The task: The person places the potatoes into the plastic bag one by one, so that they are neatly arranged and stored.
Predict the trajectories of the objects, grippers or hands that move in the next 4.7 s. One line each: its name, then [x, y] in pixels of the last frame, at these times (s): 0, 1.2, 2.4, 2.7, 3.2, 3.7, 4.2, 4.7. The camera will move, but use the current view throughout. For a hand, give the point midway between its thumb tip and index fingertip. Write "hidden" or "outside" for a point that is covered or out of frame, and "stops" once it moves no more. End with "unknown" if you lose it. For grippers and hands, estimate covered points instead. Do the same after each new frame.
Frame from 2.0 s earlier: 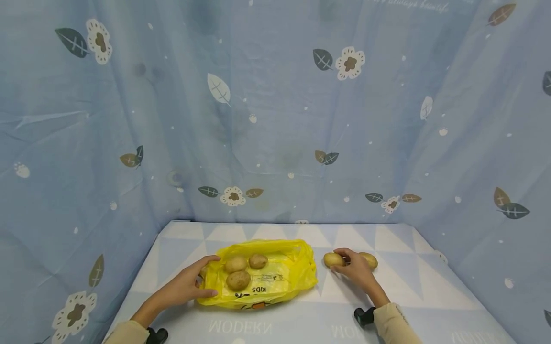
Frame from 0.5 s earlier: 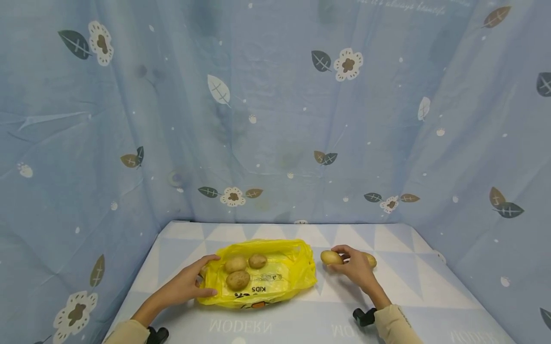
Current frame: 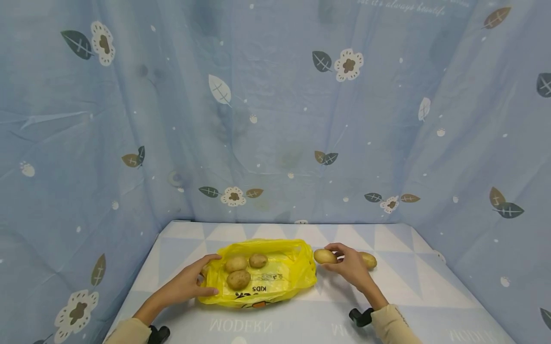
yellow-brown potato: [325, 256] [300, 258] [277, 270] [273, 270] [270, 272] [267, 274] stops
right hand: [321, 257] [296, 261] [273, 271] [269, 272] [265, 275] [262, 276] stops

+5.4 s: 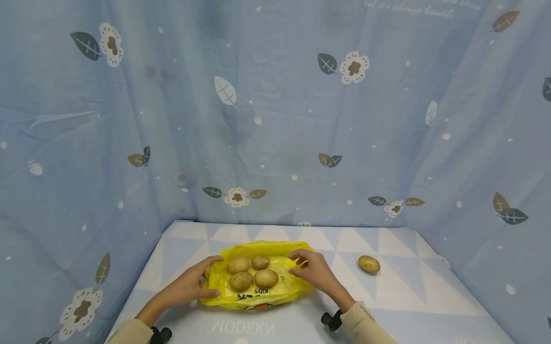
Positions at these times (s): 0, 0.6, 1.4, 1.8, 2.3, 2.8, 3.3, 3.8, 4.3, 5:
yellow-brown potato: [368, 265] [368, 265] [368, 265] [368, 265] [369, 263] [369, 264] [367, 264] [363, 262] [356, 260] [346, 259]
right hand: [287, 265] [319, 259] [355, 257] [365, 257] [366, 260] [364, 262] [363, 263] [357, 261] [351, 260] [341, 259]

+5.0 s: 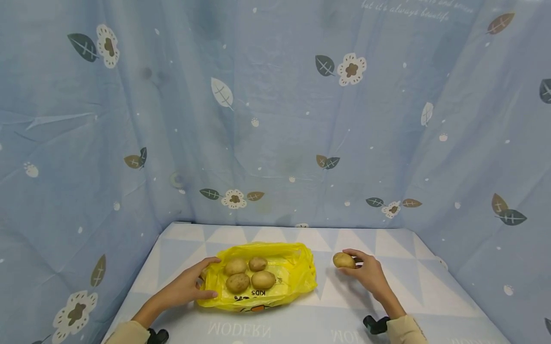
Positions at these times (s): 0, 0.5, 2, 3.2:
yellow-brown potato: [343, 261] [334, 262] [302, 265] [284, 274]
right hand: [339, 261] [329, 262] [295, 266] [278, 276]

